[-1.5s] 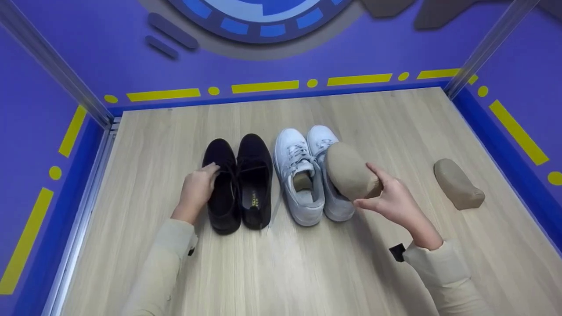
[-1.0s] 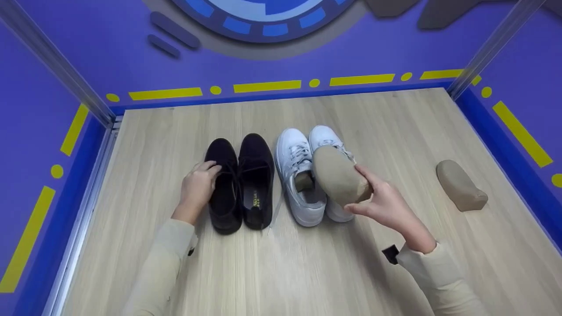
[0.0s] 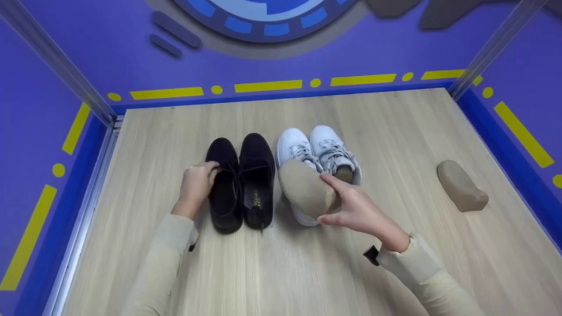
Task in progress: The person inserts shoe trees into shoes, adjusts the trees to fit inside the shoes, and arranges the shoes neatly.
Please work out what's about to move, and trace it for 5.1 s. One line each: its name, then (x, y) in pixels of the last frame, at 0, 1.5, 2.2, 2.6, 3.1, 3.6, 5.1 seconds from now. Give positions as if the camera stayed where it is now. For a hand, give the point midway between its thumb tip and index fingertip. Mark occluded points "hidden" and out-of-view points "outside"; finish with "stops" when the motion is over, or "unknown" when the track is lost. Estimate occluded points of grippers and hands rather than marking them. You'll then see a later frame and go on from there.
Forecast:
tan foam shoe tree: (306, 189) (270, 203) (254, 205) (247, 205) (243, 207) (239, 207) (221, 196)
right hand: (323, 199) (288, 212) (271, 213) (265, 213) (260, 214) (254, 214) (233, 208)

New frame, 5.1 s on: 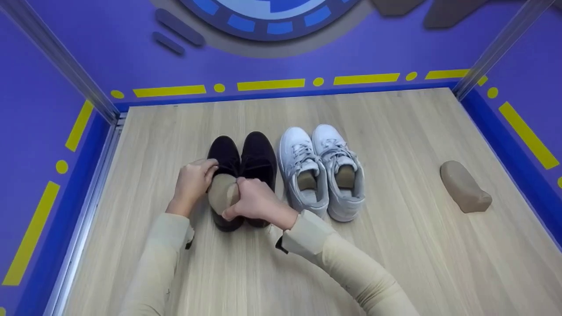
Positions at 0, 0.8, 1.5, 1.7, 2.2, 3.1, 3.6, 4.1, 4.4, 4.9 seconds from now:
right hand: (234, 207) (229, 202) (225, 197) (225, 192) (222, 188) (221, 189) (221, 189) (220, 188) (222, 191) (224, 190)

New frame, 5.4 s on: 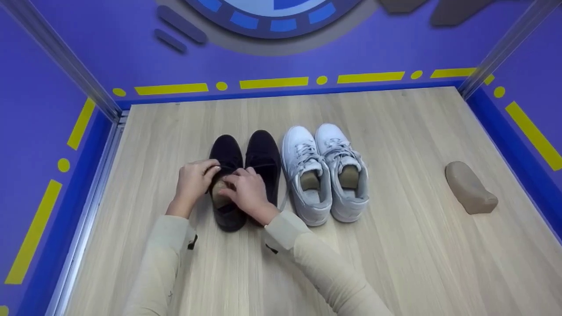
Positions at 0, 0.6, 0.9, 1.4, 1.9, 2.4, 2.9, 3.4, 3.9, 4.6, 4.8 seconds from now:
right hand: (225, 189) (226, 189) (228, 188) (231, 187) (231, 180) (232, 178) (231, 179) (235, 179) (237, 183) (252, 184) (257, 184)

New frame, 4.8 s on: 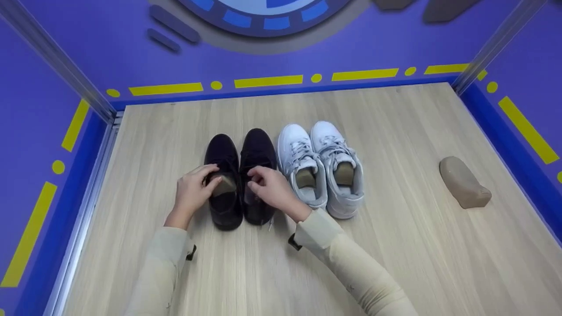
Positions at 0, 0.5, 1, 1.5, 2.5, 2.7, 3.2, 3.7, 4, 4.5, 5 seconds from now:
left hand: (224, 175) (224, 176) (224, 177) (228, 176) (252, 171) (253, 170) (254, 168) stops
right hand: (253, 183) (258, 185) (259, 186) (262, 187) (266, 190) (266, 190) (268, 189) (275, 184) (281, 180) (291, 177) (302, 172)

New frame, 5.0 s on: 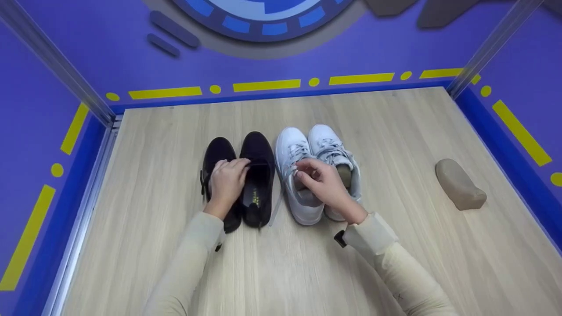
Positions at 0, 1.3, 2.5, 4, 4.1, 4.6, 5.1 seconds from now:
right hand: (300, 174) (336, 165) (377, 163) (407, 163) (410, 162) (422, 163) (438, 168)

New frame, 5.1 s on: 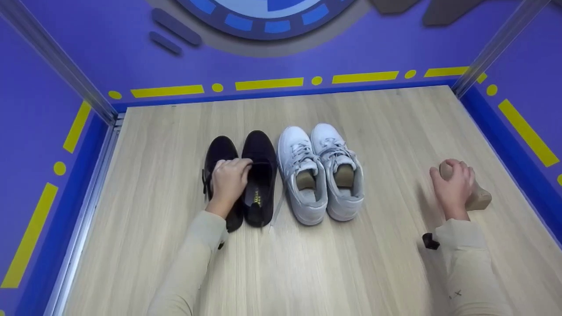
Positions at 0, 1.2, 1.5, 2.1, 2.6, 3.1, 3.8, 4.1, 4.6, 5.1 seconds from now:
tan foam shoe tree: (466, 186) (463, 183) (464, 184) (463, 187) (461, 188) (461, 187) (458, 185) (457, 184) (450, 181) (446, 178)
right hand: (442, 169) (470, 182) (472, 185) (468, 190) (464, 192) (468, 196) unknown

